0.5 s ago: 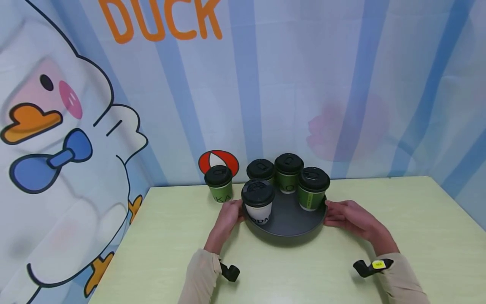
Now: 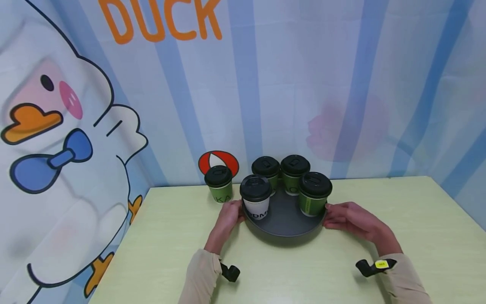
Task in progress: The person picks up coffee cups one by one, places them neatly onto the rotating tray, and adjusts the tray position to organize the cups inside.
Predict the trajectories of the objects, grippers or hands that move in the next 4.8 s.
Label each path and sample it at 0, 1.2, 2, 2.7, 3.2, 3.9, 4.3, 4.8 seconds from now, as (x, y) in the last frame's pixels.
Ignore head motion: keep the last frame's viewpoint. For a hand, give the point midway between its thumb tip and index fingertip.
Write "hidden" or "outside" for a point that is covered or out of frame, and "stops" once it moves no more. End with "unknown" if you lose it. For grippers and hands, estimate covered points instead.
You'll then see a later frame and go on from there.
green paper coffee cup with black lid: (219, 183) (220, 183) (221, 182) (213, 174) (227, 169) (291, 204) (289, 208) (290, 210)
left hand: (244, 199) (226, 172) (221, 174) (215, 166) (228, 161) (289, 194) (288, 196) (289, 198)

